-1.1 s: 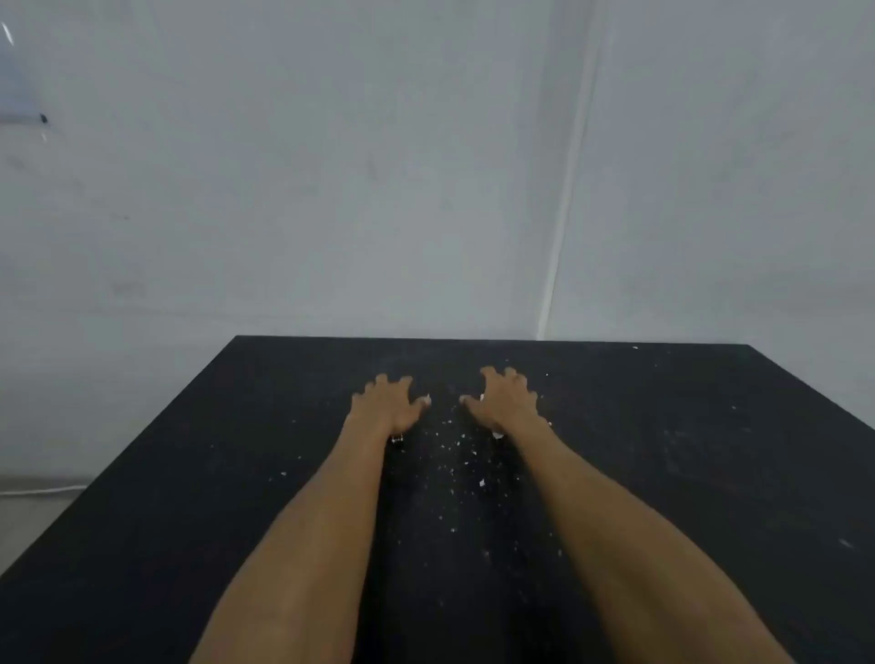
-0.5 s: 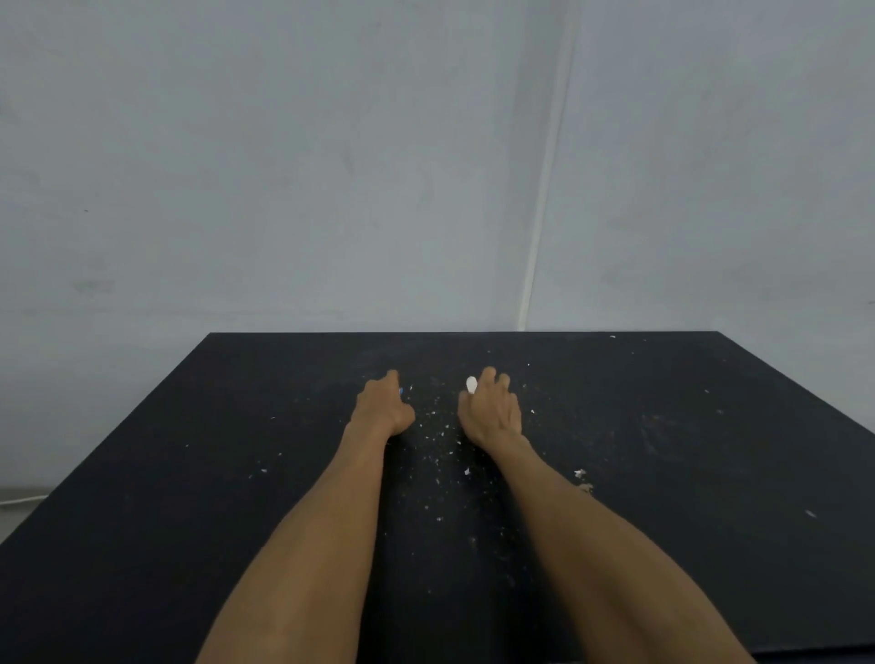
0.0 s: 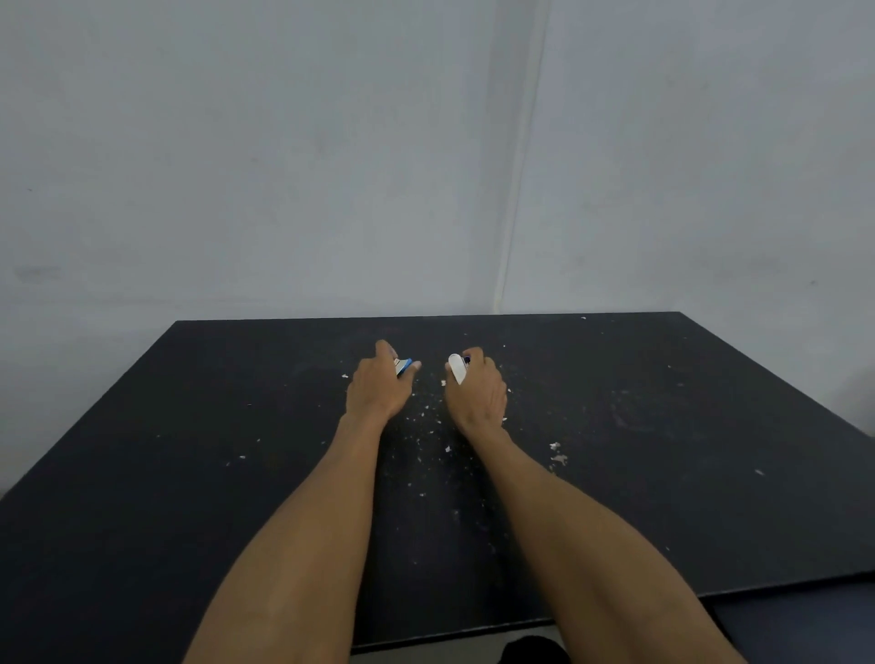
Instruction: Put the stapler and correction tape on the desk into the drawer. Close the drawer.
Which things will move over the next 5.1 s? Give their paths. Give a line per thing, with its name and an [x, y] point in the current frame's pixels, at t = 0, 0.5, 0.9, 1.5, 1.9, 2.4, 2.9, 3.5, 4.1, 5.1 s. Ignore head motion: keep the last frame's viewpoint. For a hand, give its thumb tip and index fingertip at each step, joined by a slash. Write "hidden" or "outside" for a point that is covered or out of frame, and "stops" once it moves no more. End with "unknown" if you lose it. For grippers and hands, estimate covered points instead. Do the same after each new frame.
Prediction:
white and blue stapler: [458, 368] [543, 386] [739, 455] outside [827, 618] [847, 643] stops
bunch of white pens with blue and dark caps: [403, 366] [497, 371] [674, 432] [834, 505] [812, 498] [872, 525] outside [839, 621] hidden [776, 663]
black desk drawer: [796, 627] [796, 627] [796, 627] [796, 627] [796, 627] [796, 627] [796, 627] [796, 627] [796, 627] [832, 648]
left hand: [418, 362]/[395, 359] [515, 364]/[494, 366] [695, 429]/[660, 425] [851, 500]/[797, 481] [829, 488]/[781, 483] outside/[839, 509] outside/[863, 530] outside/[844, 609] [792, 658]/[747, 598] [764, 496]/[741, 484]
right hand: [449, 365]/[464, 359] [535, 395]/[545, 376] [726, 466]/[741, 445] outside [815, 624]/[837, 602] [841, 610]/[846, 605] outside outside outside outside

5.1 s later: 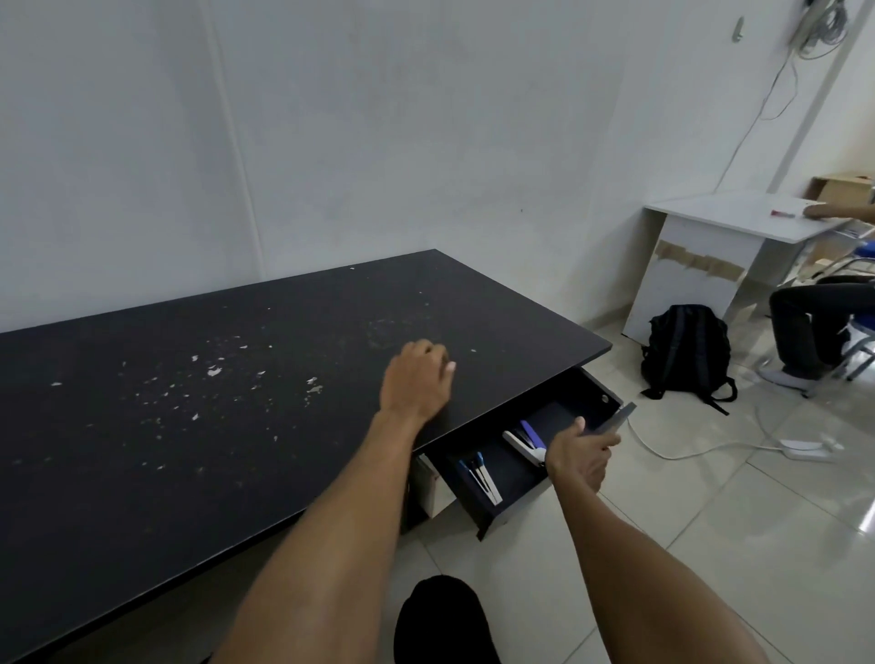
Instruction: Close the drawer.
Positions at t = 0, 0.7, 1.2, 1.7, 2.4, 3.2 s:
black desk drawer: [522, 449] [522, 448] [517, 437] [478, 425] hidden hidden
left hand: [449, 360]/[441, 358] [406, 382]/[384, 366] [408, 377]/[387, 361] [410, 374]/[387, 357] [403, 372]/[381, 360] [87, 395]/[50, 378]
right hand: [584, 422]/[612, 440] [582, 448]/[568, 459] [559, 442]/[552, 436] [510, 404]/[500, 389] [594, 346]/[619, 363] [163, 382]/[195, 355]

